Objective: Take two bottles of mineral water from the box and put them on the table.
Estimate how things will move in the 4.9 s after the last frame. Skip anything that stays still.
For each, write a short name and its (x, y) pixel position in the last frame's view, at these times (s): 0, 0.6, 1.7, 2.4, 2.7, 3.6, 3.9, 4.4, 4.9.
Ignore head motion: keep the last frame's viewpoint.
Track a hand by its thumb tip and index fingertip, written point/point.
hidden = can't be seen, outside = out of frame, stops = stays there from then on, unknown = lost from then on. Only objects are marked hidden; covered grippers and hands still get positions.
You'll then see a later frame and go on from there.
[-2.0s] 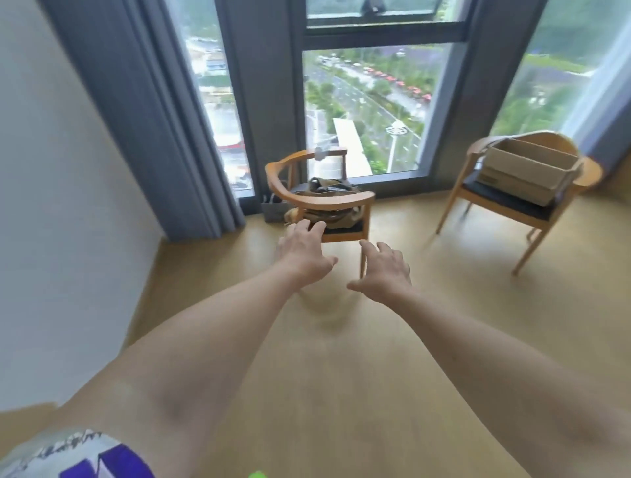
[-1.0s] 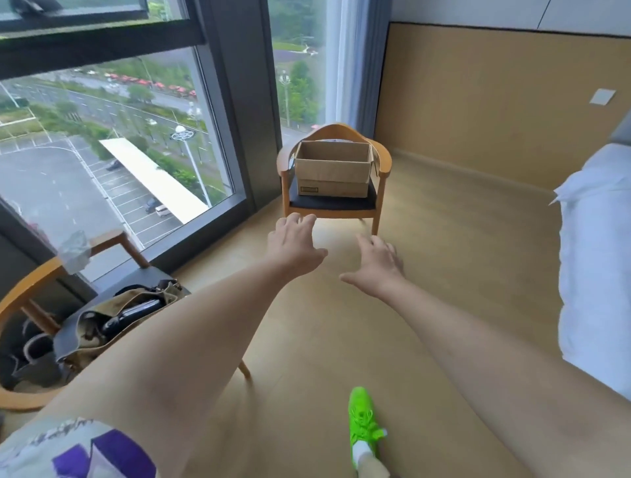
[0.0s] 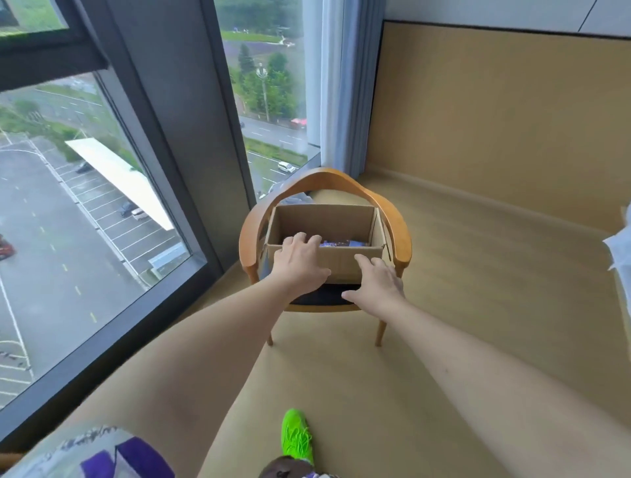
clear water bottle with blue label: hidden (317, 224) (312, 251) (328, 253) (330, 253) (292, 189) (242, 192) (50, 310) hidden
clear water bottle with blue label: hidden hidden (304, 261) (306, 260) (302, 263) (281, 194) (217, 198) outside hidden
left hand: (328, 269)/(318, 238) (306, 223)/(299, 208) (294, 259)/(292, 255) (298, 266)/(300, 260) (302, 269)/(307, 268) (282, 209)/(281, 200) (229, 212)/(215, 201) (24, 388)/outside unknown
right hand: (342, 291)/(358, 255) (324, 233)/(338, 218) (321, 258)/(316, 246) (334, 260)/(333, 249) (337, 259)/(334, 248) (293, 199)/(301, 190) (243, 201)/(250, 186) (64, 334)/(66, 295) unknown

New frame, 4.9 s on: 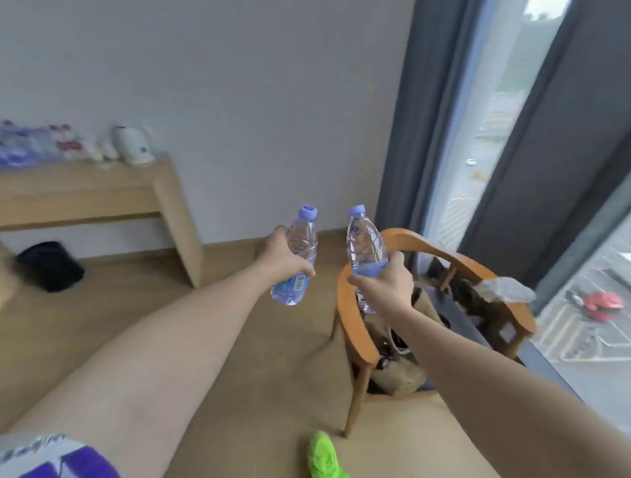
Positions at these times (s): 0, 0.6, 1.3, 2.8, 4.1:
clear water bottle with blue label: (368, 259) (197, 187) (74, 155) (40, 143) (51, 150)
clear water bottle with blue label: (297, 256) (144, 198) (30, 170) (10, 145) (29, 146)
left hand: (317, 271)/(297, 240) (167, 206)/(139, 193) (53, 173)/(25, 167) (23, 149)/(11, 145) (39, 148)/(39, 142)
right hand: (350, 276)/(377, 262) (189, 203)/(206, 189) (60, 166)/(85, 158) (30, 147)/(49, 141) (39, 154)/(59, 148)

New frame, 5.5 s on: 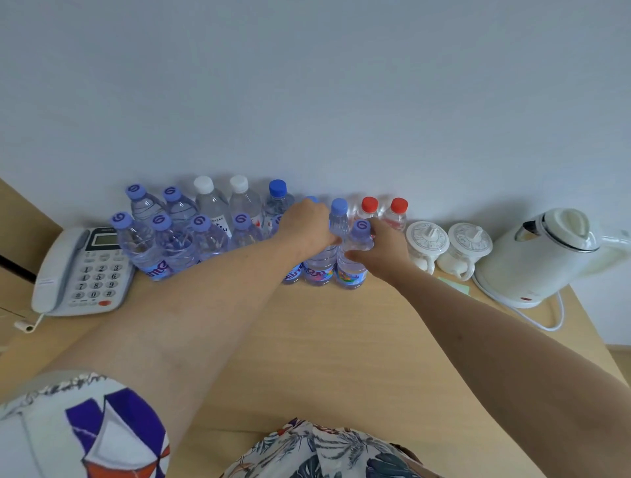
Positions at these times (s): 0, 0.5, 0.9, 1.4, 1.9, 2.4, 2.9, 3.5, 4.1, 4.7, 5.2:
left hand: (340, 238)/(321, 230) (330, 244)/(325, 233) (335, 248)/(325, 231) (345, 243)/(322, 230) (337, 245)/(321, 230) (338, 249)/(324, 227) (322, 242)/(322, 229) (343, 224)/(349, 200) outside unknown
right hand: (347, 252)/(357, 232) (351, 247)/(360, 233) (345, 247)/(361, 232) (349, 246)/(362, 231) (348, 242)/(358, 229) (346, 247)/(361, 235) (353, 243)/(359, 227) (374, 258)/(387, 231) outside unknown

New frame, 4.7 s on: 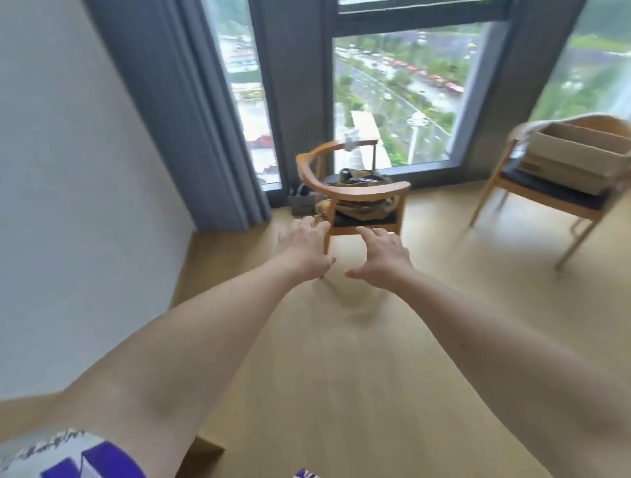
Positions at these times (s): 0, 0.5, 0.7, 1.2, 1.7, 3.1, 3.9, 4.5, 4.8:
clear water bottle with blue label: hidden hidden hidden hidden hidden (565, 136) (548, 160) (562, 139) (552, 105)
clear water bottle with blue label: hidden hidden hidden hidden hidden (598, 147) (588, 169) (578, 140) (567, 106)
left hand: (337, 256)/(326, 228) (429, 198)/(430, 173) (451, 171)/(456, 147) (504, 159)/(510, 142) (558, 131)/(561, 119) (566, 140)/(562, 138) (547, 161)/(552, 163) (563, 142)/(559, 138) (563, 103)/(550, 102)
right hand: (342, 271)/(359, 225) (436, 211)/(465, 189) (455, 183)/(484, 164) (508, 167)/(535, 154) (558, 138)/(582, 128) (582, 149)/(591, 153) (583, 176)/(583, 173) (573, 147)/(577, 145) (558, 112)/(567, 107)

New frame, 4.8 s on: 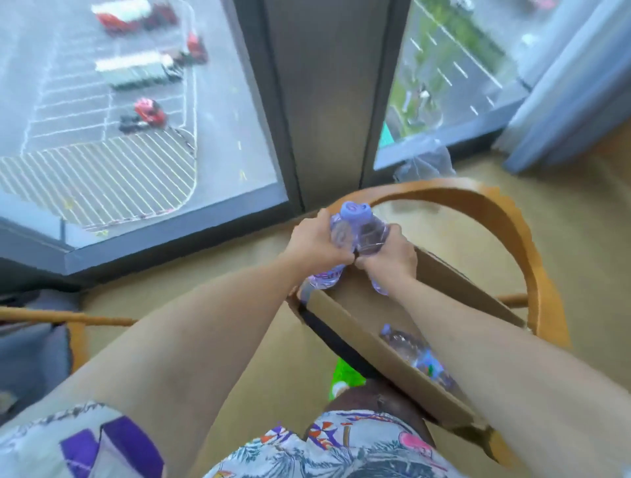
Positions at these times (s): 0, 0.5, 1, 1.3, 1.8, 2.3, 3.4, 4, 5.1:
clear water bottle with blue label: (333, 249) outside hidden hidden hidden hidden hidden hidden hidden
clear water bottle with blue label: (373, 246) outside hidden hidden hidden hidden hidden hidden hidden
left hand: (352, 257)/(332, 234) outside unknown
right hand: (353, 261)/(376, 243) outside unknown

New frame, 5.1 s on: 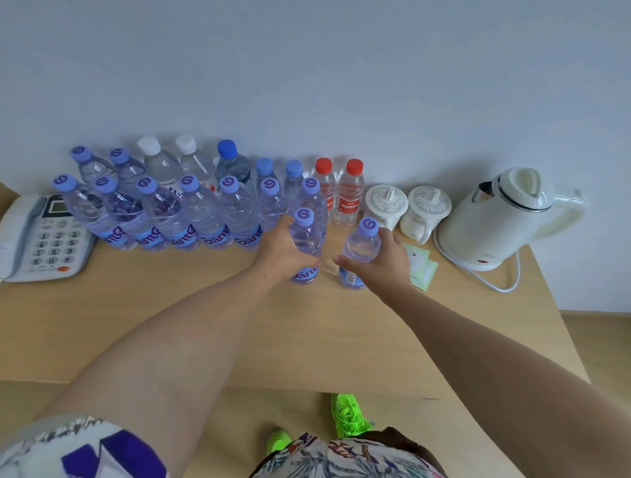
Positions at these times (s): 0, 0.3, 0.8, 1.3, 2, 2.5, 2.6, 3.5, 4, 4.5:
clear water bottle with blue label: (305, 246) (306, 246) (307, 246) (306, 246) (305, 246) (306, 246) (305, 248) (145, 261) (74, 243) (77, 243)
clear water bottle with blue label: (359, 254) (358, 244) (357, 234) (349, 225) (345, 216) stops
left hand: (322, 261)/(300, 230) (324, 264)/(301, 232) (323, 261)/(302, 230) (322, 260)/(301, 229) (321, 259)/(299, 228) (322, 262)/(299, 232) (321, 265)/(298, 234) (167, 272)/(150, 241) (90, 260)/(78, 228) (91, 256)/(76, 228)
right hand: (334, 257)/(365, 235) (349, 252)/(361, 222) (343, 243)/(359, 214) (339, 231)/(357, 201) (341, 224)/(350, 194) (339, 217)/(364, 195) (340, 220)/(369, 201) (191, 261)/(209, 244) (122, 260)/(148, 249) (109, 262)/(135, 254)

